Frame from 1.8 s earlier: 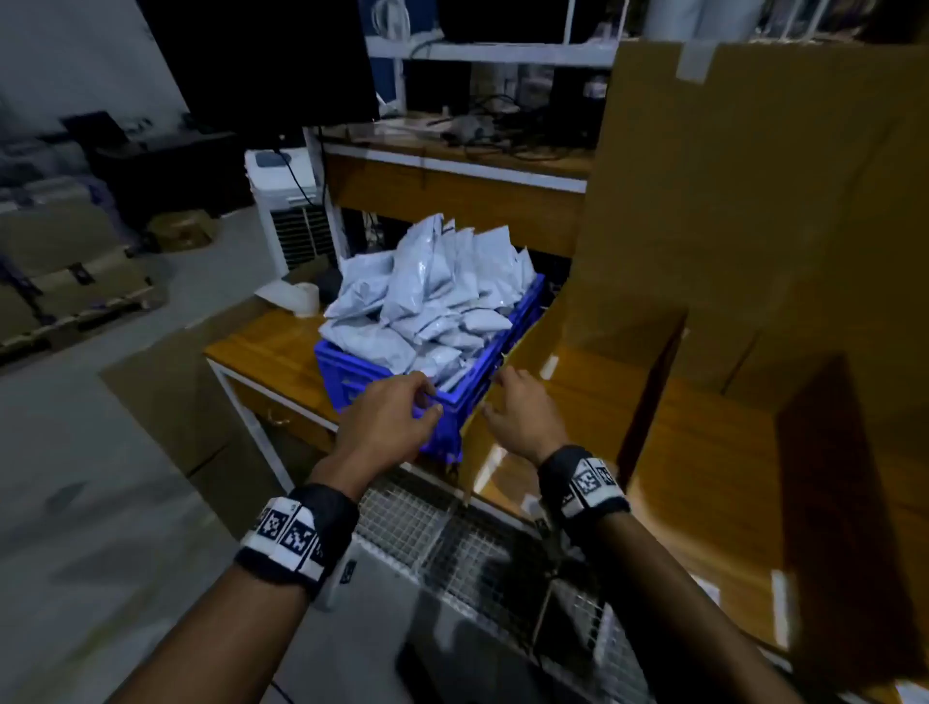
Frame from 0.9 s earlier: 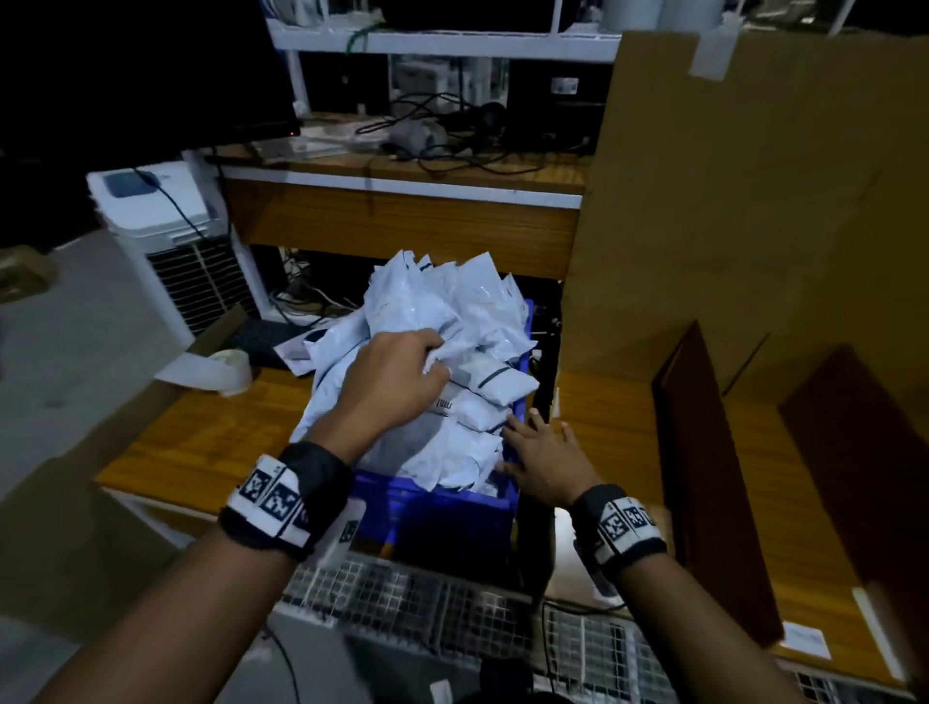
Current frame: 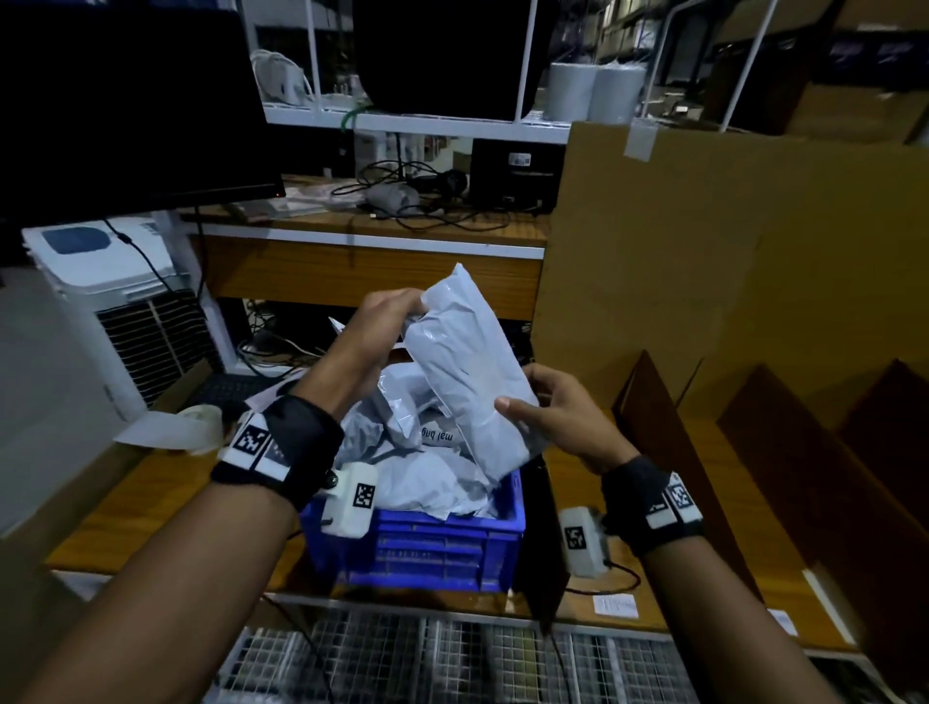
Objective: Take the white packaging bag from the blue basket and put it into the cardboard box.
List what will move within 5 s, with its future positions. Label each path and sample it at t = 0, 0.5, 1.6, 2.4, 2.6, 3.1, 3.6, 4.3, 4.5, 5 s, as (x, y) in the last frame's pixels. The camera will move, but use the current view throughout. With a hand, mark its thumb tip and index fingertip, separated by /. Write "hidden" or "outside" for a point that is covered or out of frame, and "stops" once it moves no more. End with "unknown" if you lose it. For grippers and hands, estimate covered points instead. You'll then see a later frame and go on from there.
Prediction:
white packaging bag: (472, 372) (522, 356) (578, 378) (551, 386) (534, 383) (543, 385) (554, 387) (599, 379) (610, 381) (648, 400)
white packaging bag: hidden (433, 328) (433, 328) (420, 354) (415, 354) (404, 337) (477, 312) (533, 367) (553, 370) (585, 382)
left hand: (428, 307)/(430, 315) (465, 343)/(475, 316) (561, 390)/(564, 370) (405, 353)/(380, 327) (406, 385)/(371, 338) (396, 330)/(333, 286) (455, 351)/(455, 308) (494, 355)/(508, 354) (525, 374)/(523, 338) (548, 378)/(543, 336)
right hand: (495, 399)/(500, 384) (559, 395)/(564, 382) (622, 343)/(655, 309) (570, 368)/(572, 347) (551, 366)/(552, 343) (558, 361)/(555, 348) (567, 359)/(558, 349) (608, 355)/(599, 339) (621, 354)/(611, 334) (662, 368)/(707, 329)

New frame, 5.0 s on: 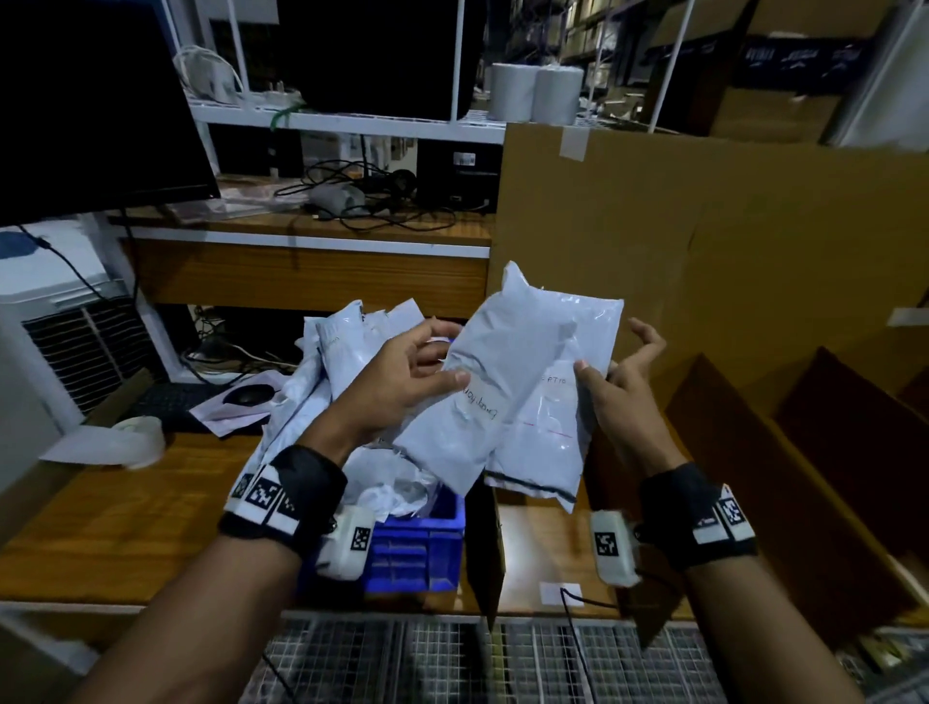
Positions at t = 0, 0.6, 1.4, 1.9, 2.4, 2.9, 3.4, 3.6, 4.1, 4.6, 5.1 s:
white packaging bag: (563, 395) (588, 483) (676, 350) (745, 431) outside outside outside outside outside (862, 431) (861, 433)
white packaging bag: (482, 380) (514, 435) (620, 336) (670, 389) (824, 566) outside outside outside outside outside outside
left hand: (468, 376)/(465, 335) (525, 415)/(548, 393) (603, 345)/(585, 322) (642, 369)/(633, 341) (783, 525)/(769, 497) outside outside outside outside/(922, 381) (897, 378)/(874, 377) (917, 382)/(895, 379)
right hand: (581, 363)/(622, 324) (560, 406)/(553, 416) (661, 376)/(657, 359) (777, 455)/(802, 373) outside outside outside outside outside (863, 440)/(840, 417) (852, 454)/(832, 424)

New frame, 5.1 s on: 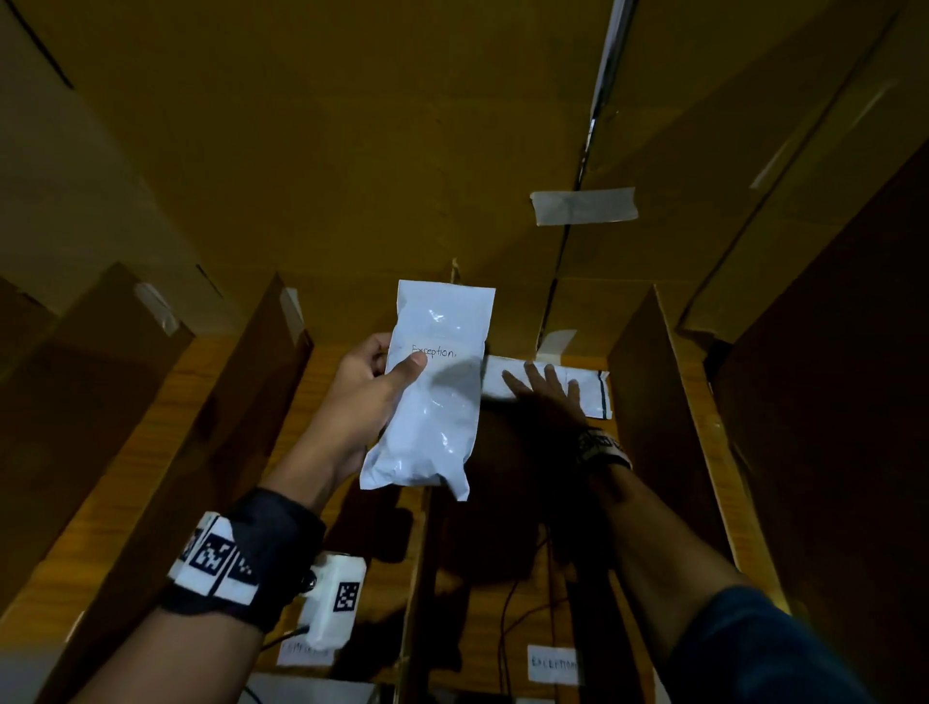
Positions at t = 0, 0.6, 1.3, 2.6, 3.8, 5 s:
white packaging bag: (433, 388) (502, 445) (509, 462) (535, 433) outside hidden
left hand: (420, 352)/(414, 339) (498, 404)/(495, 371) (472, 460)/(475, 385) (450, 457)/(458, 388) outside outside
right hand: (510, 417)/(506, 372) (465, 482)/(559, 365) (537, 493)/(522, 422) (522, 478)/(509, 410) outside outside

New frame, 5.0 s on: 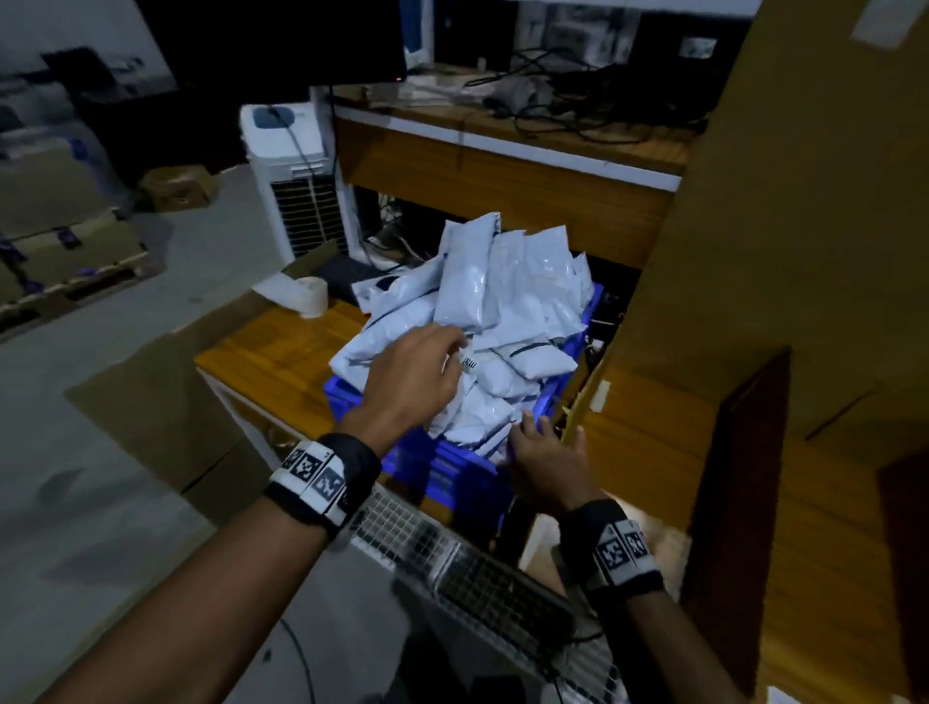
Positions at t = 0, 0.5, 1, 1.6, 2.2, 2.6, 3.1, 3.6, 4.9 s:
white packaging bag: (467, 271) (462, 255) (458, 266) (524, 265) (572, 341) (560, 383) (556, 364) (543, 355) (565, 383)
left hand: (456, 355)/(461, 346) (464, 310)/(450, 264) (475, 303)/(445, 266) (481, 295)/(496, 261) (522, 358)/(541, 331) (516, 361)/(529, 334) (537, 316)/(532, 273) (531, 292)/(528, 274) (548, 369)/(531, 383)
right hand: (503, 460)/(516, 424) (505, 459)/(513, 423) (498, 458)/(515, 430) (517, 417)/(529, 399) (551, 333)/(565, 322) (691, 326)/(582, 362) (540, 380)/(559, 338) (525, 422)/(544, 361) (570, 357)/(579, 342)

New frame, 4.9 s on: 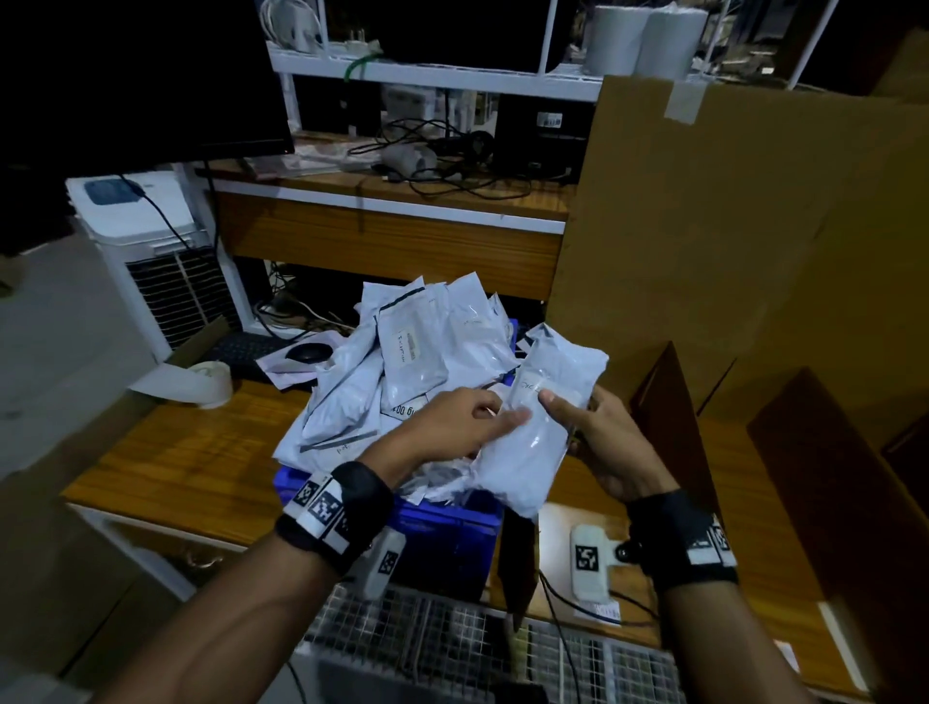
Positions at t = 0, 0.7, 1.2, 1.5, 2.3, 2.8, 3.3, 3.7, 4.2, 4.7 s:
white packaging bag: (537, 418) (537, 408) (567, 411) (563, 417) (701, 477) outside outside outside outside outside
white packaging bag with barcode label: (411, 348) (426, 327) (469, 393) (467, 398) (634, 465) outside outside outside outside outside
left hand: (527, 410)/(509, 425) (438, 368)/(439, 371) (449, 377)/(437, 360) (442, 387)/(396, 343) (573, 411)/(573, 397) outside/(713, 658) outside outside outside outside
right hand: (543, 394)/(542, 379) (555, 393)/(549, 366) (583, 384)/(582, 377) (579, 388)/(580, 377) (726, 452)/(734, 426) outside outside outside outside outside

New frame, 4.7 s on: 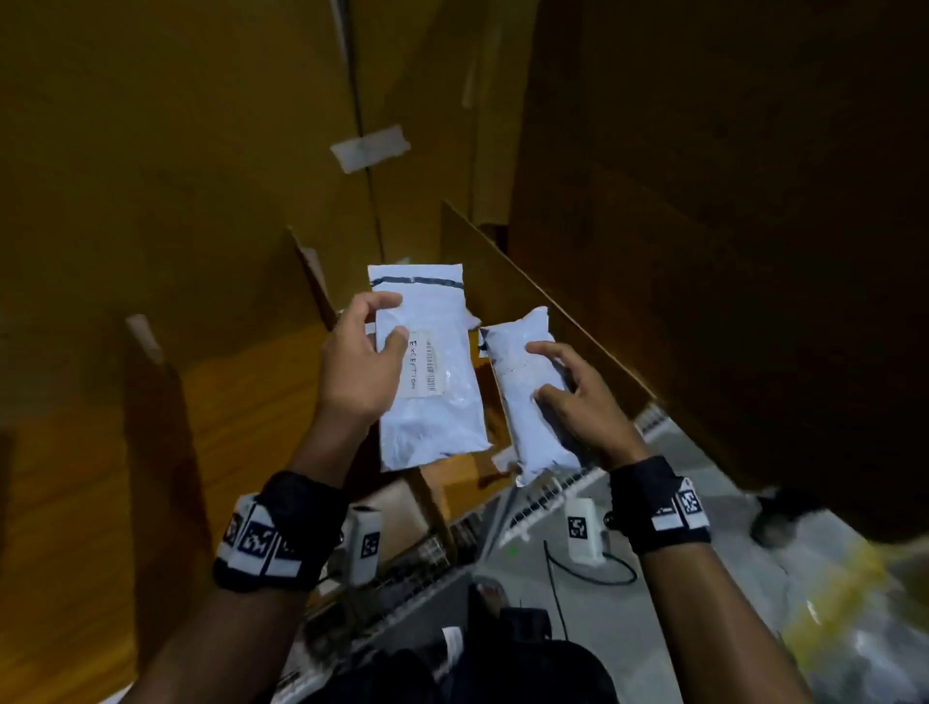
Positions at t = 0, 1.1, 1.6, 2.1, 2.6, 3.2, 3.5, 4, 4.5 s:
white packaging bag: (530, 395) (431, 358) (450, 361) (442, 366) stops
white packaging bag with barcode label: (427, 364) (356, 321) (358, 322) (395, 297) (384, 264) (397, 301) stops
left hand: (400, 323)/(398, 300) (326, 299)/(312, 276) (327, 298)/(314, 273) (382, 274)/(360, 269) (364, 283)/(344, 250) (362, 325)/(337, 270) (364, 324)/(342, 272) (342, 422)/(331, 401) outside
right hand: (546, 393)/(528, 350) (439, 352)/(417, 336) (440, 371)/(422, 345) (389, 332)/(406, 240) (409, 299)/(403, 237) (402, 323)/(375, 297) (388, 322)/(380, 305) (448, 389)/(446, 390) (444, 703)/outside

